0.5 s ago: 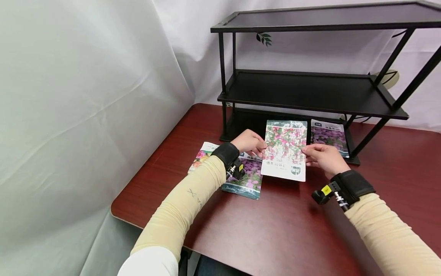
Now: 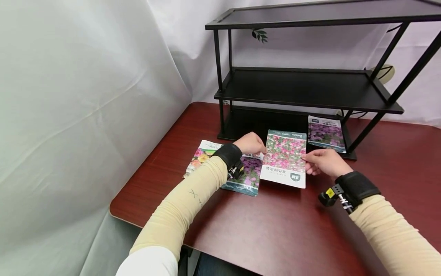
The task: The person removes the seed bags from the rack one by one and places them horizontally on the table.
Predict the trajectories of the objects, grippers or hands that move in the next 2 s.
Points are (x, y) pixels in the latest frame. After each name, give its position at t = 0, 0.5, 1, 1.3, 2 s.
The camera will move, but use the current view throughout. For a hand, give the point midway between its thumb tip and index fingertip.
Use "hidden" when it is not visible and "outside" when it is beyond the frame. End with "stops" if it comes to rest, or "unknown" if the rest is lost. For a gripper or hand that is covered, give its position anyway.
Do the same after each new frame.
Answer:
red and pink flower seed packet: (285, 158) (283, 173) (283, 176) stops
left hand: (268, 154) (265, 167) (265, 170) (265, 171) (275, 161)
right hand: (305, 159) (303, 175) (304, 180) (303, 181) (315, 161)

